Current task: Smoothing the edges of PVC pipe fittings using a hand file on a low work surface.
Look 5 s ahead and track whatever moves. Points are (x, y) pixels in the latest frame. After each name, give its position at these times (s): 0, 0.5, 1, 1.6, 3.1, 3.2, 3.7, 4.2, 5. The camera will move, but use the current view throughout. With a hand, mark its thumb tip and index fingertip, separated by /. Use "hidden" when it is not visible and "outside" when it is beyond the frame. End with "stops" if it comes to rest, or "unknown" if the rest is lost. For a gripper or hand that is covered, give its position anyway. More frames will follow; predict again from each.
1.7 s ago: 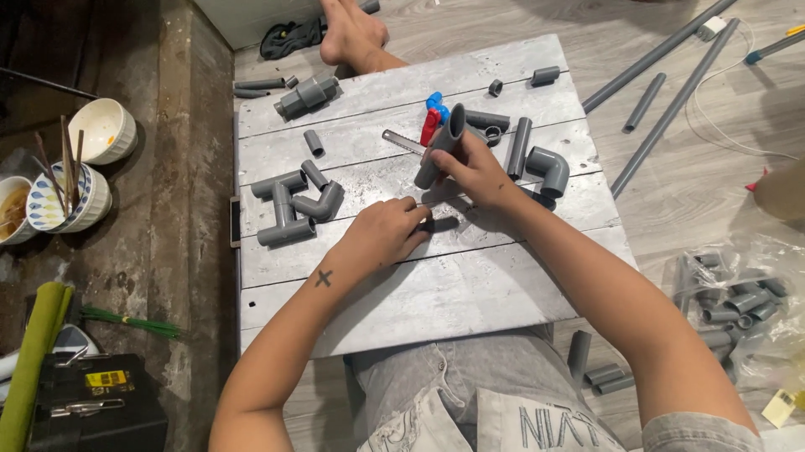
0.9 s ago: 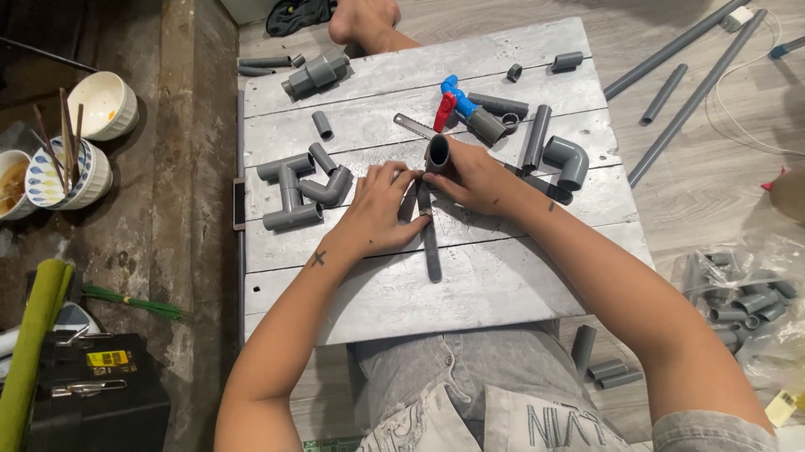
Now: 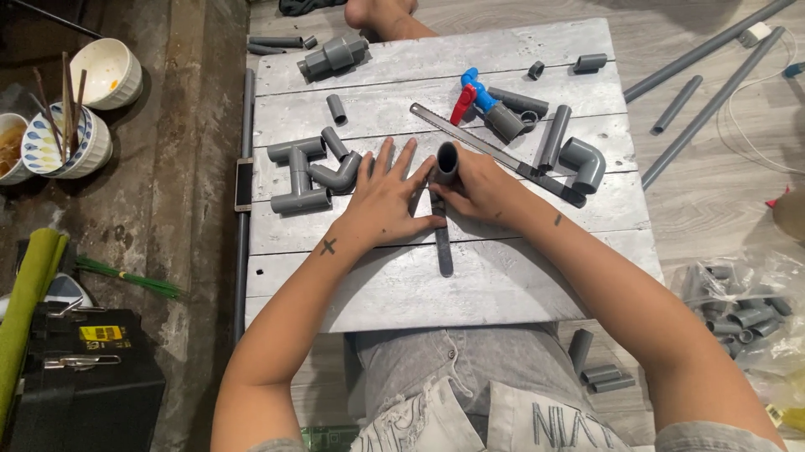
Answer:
gray PVC pipe with angled cut end: (445, 167) (444, 149) (442, 170) (444, 167) (447, 149) (446, 172) (444, 150) (443, 157) (441, 173)
right hand: (435, 187)/(445, 167) (432, 174)/(442, 151) (431, 186)/(440, 160) (435, 183)/(440, 156) (430, 176)/(441, 156) (431, 187)/(443, 162) (427, 172)/(440, 151) (425, 176)/(439, 157) (425, 185)/(437, 164)

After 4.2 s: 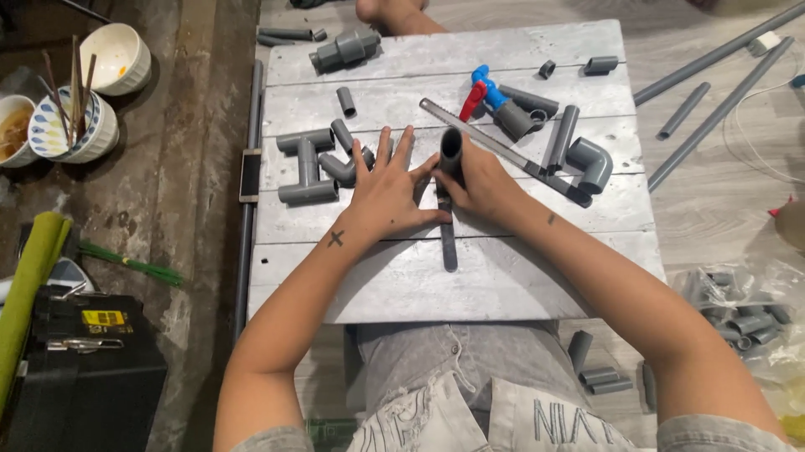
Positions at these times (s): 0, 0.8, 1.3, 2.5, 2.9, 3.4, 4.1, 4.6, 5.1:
gray PVC pipe with angled cut end: (450, 153) (448, 170) (445, 148) (448, 167) (447, 142) (448, 145) (448, 165) stops

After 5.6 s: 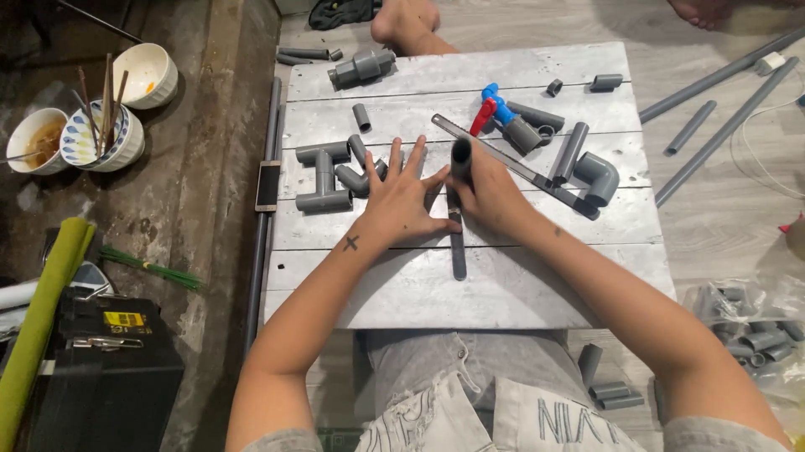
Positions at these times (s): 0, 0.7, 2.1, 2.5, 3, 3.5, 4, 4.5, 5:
gray PVC pipe with angled cut end: (460, 163) (452, 164) (463, 172) (490, 143) (502, 132) (497, 137) (495, 138) (484, 145) (470, 160)
left hand: (461, 232)/(446, 173) (459, 232)/(447, 173) (463, 234)/(444, 174) (457, 228)/(454, 184) (462, 226)/(454, 180) (462, 226)/(454, 181) (461, 226)/(455, 182) (449, 186)/(450, 184) (463, 209)/(448, 203)
right hand: (445, 187)/(455, 171) (439, 184)/(447, 166) (448, 193)/(460, 170) (468, 155)/(483, 137) (481, 141)/(489, 129) (477, 146)/(484, 133) (474, 150)/(483, 135) (470, 151)/(468, 139) (460, 170)/(453, 147)

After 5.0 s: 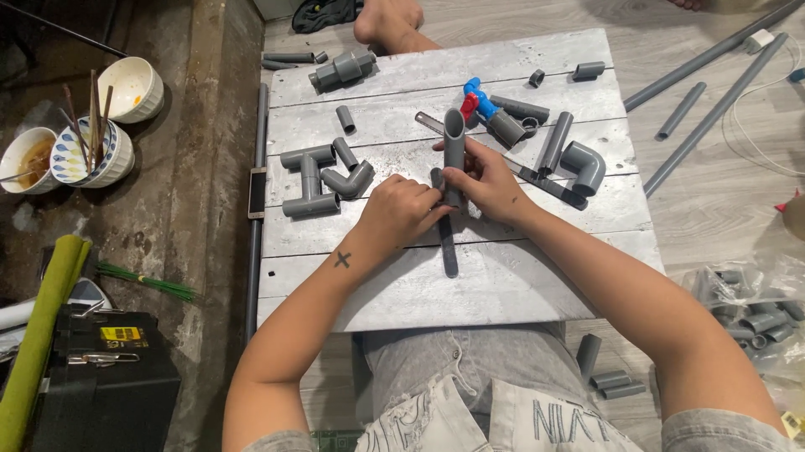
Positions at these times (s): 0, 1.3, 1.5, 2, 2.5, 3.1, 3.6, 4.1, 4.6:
gray PVC pipe with angled cut end: (454, 157) (453, 160) (453, 159) (451, 159) (448, 162) (456, 148) (468, 134) (472, 132) (476, 131)
left hand: (450, 207)/(435, 201) (443, 204)/(427, 197) (444, 206)/(426, 199) (442, 205)/(426, 200) (444, 207)/(429, 203) (416, 171)/(433, 166) (448, 219)/(439, 173) (448, 213)/(447, 168) (450, 223)/(459, 192)
right hand: (444, 168)/(437, 144) (443, 171)/(434, 150) (443, 170)/(434, 150) (443, 171)/(433, 151) (437, 176)/(432, 156) (447, 166)/(442, 138) (453, 151)/(451, 123) (454, 149)/(453, 123) (463, 139)/(456, 121)

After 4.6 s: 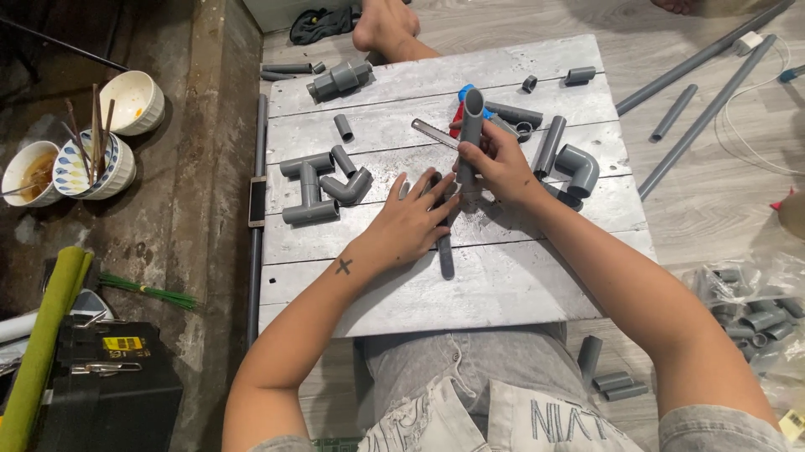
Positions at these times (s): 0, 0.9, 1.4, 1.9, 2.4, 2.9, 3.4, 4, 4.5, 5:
gray PVC pipe with angled cut end: (470, 136) (455, 141) (451, 153) (452, 152) (460, 137) (455, 146) (452, 147) (437, 166) (431, 174) (432, 167)
left hand: (448, 227)/(457, 196) (409, 181)/(428, 174) (421, 194)/(424, 186) (421, 196)/(427, 179) (424, 197)/(428, 177) (433, 195)/(430, 186) (422, 197)/(425, 186) (437, 219)/(425, 176) stops
right hand: (458, 143)/(450, 126) (447, 165)/(441, 132) (449, 181)/(442, 149) (446, 179)/(441, 122) (455, 149)/(449, 133) (451, 150)/(446, 142) (441, 163)/(445, 148) (433, 190)/(434, 163) (429, 200)/(433, 174) (426, 194)/(432, 167)

